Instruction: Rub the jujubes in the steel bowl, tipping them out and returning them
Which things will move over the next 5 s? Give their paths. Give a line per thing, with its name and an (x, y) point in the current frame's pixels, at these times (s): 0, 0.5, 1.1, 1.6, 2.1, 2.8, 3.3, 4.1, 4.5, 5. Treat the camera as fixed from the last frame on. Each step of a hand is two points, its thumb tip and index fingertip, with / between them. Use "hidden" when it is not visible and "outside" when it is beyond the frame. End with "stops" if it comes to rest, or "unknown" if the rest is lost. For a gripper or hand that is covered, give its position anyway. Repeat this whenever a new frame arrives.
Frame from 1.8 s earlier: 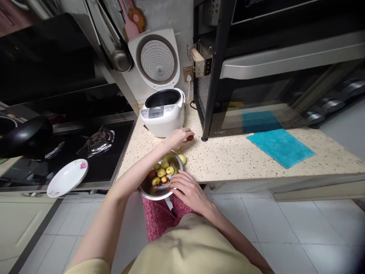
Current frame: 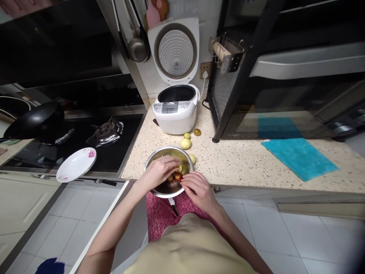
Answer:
olive-green jujube: (197, 132) (200, 130) (198, 135) (169, 164) (154, 169) hidden hidden (154, 167) stops
left hand: (179, 168)/(183, 165) (196, 133)/(201, 133) (197, 140)/(200, 136) (172, 169)/(174, 159) (156, 171)/(158, 166) (157, 166)/(160, 163) (158, 168)/(162, 164) (160, 183)/(164, 173) stops
right hand: (184, 183)/(179, 186) (184, 185)/(180, 187) (184, 185)/(179, 188) (185, 184)/(179, 186) (183, 184)/(178, 186) (183, 183)/(178, 186) (184, 182)/(179, 184) (194, 139)/(185, 136) (197, 139)/(187, 136) (196, 140)/(190, 137)

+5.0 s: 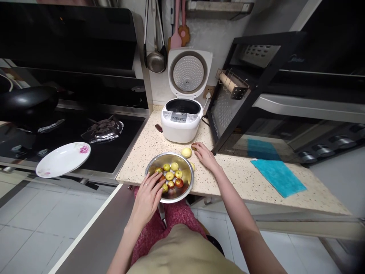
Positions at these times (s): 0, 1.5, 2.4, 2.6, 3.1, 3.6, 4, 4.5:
large pale yellow fruit: (193, 166) (193, 166) (193, 166) (193, 166) (193, 166) (194, 166) (195, 165) (178, 173)
small green-red jujube: (193, 147) (182, 173) stops
left hand: (161, 188)/(168, 180) (164, 197)/(171, 190) (168, 201)/(171, 188) (166, 202)/(168, 188) (161, 193)/(163, 178) (161, 193)/(164, 178) (165, 196)/(169, 180) (165, 194)/(168, 179)
right hand: (196, 151)/(191, 147) (181, 176)/(178, 173) (182, 181)/(177, 175) (182, 182)/(175, 177) (195, 173)/(188, 166) (194, 173)/(186, 160) (196, 170)/(193, 161) (178, 178)/(177, 169)

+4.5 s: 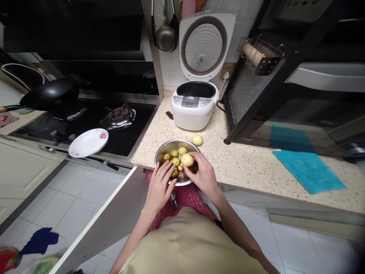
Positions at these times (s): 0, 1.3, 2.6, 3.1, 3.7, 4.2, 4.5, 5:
steel bowl: (178, 162) (178, 162) (179, 162) (179, 162) (179, 162) (179, 162) (182, 162) (199, 151)
large pale yellow fruit: (187, 160) (181, 161) (180, 163) (182, 161) (182, 161) (182, 161) (182, 161) (198, 151)
large pale yellow fruit: (197, 140) (196, 138) (169, 160) (171, 159) (171, 159) (170, 158) (172, 158) (188, 149)
dark red jujube: (188, 170) (188, 170) (188, 170) (188, 170) (188, 170) (188, 170) (189, 170) (207, 158)
red-brown jujube: (166, 164) (166, 164) (166, 164) (166, 164) (166, 164) (166, 164) (175, 162) (189, 158)
yellow-green jujube: (174, 173) (174, 173) (174, 173) (174, 173) (174, 173) (174, 173) (173, 172) (194, 162)
green jujube: (182, 151) (182, 151) (182, 151) (182, 151) (182, 151) (182, 151) (182, 151) (202, 139)
green jujube: (175, 153) (175, 153) (175, 153) (175, 153) (175, 153) (175, 153) (182, 149) (195, 143)
left hand: (175, 179)/(177, 165) (176, 179)/(178, 164) (170, 166)/(169, 153) (174, 164)/(173, 150) (173, 166)/(172, 149) (163, 167)/(159, 153) (175, 168)/(172, 151) (199, 159)/(191, 138)
right hand: (187, 165)/(186, 155) (200, 144)/(193, 136) (171, 166)/(168, 153) (180, 166)/(178, 157) (190, 165)/(187, 158) (203, 165)/(203, 161) (196, 164)/(197, 168) (211, 148)/(219, 158)

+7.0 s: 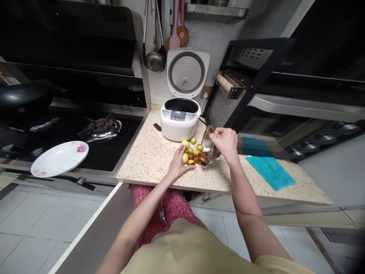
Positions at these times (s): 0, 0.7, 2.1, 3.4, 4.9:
steel bowl: (208, 146) (213, 154) (162, 174) (169, 175) (175, 177)
dark red jujube: (203, 158) hidden (202, 166) stops
green jujube: (193, 141) (207, 139) stops
mottled yellow-red jujube: hidden hidden (218, 163) (177, 174) (174, 171)
left hand: (196, 167)/(187, 144) (201, 169)/(208, 162) (150, 178)/(142, 168) (177, 181)/(182, 169) (207, 142)/(206, 138)
right hand: (213, 136)/(215, 140) (219, 145)/(221, 150) (182, 167)/(186, 176) (177, 178)/(176, 170) (191, 189)/(185, 188)

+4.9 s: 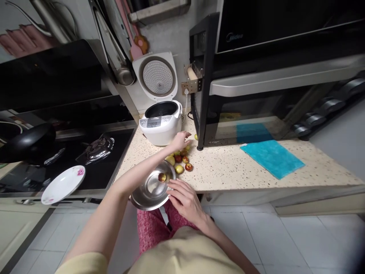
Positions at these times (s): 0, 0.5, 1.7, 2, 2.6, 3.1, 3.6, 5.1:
dark red jujube: (189, 167) (189, 167) (189, 167) (189, 167) (189, 167) (189, 167) (192, 165) (153, 183)
green jujube: (196, 137) (195, 136) (152, 177) (152, 177) (151, 176) hidden hidden (140, 181)
left hand: (192, 141)/(191, 137) (200, 137)/(198, 134) (154, 181)/(157, 171) (155, 180)/(155, 175) (151, 177)/(153, 176) (166, 172)/(174, 169) (189, 167)/(192, 169) (143, 192)/(143, 184)
right hand: (170, 195)/(163, 195) (172, 196)/(166, 195) (169, 194)/(161, 193) (169, 194)/(161, 193) (168, 193)/(161, 193) (168, 194)/(161, 193) (172, 194)/(165, 193) (152, 188)/(150, 181)

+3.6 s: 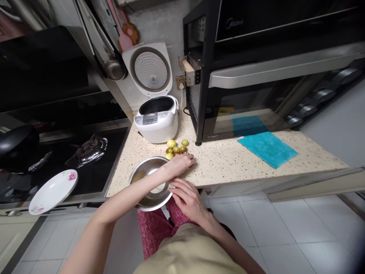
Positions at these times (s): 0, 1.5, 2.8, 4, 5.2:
dark red jujube: (192, 161) (155, 182) (147, 192) stops
yellow-green jujube: (179, 166) (179, 166) (179, 165) (165, 177) (165, 186)
left hand: (189, 164)/(193, 166) (144, 193)/(144, 185) (143, 194)/(144, 182) stops
right hand: (175, 193)/(167, 192) (153, 188)/(150, 181) (176, 166)/(171, 166) (160, 182)/(156, 175) (163, 189)/(158, 185)

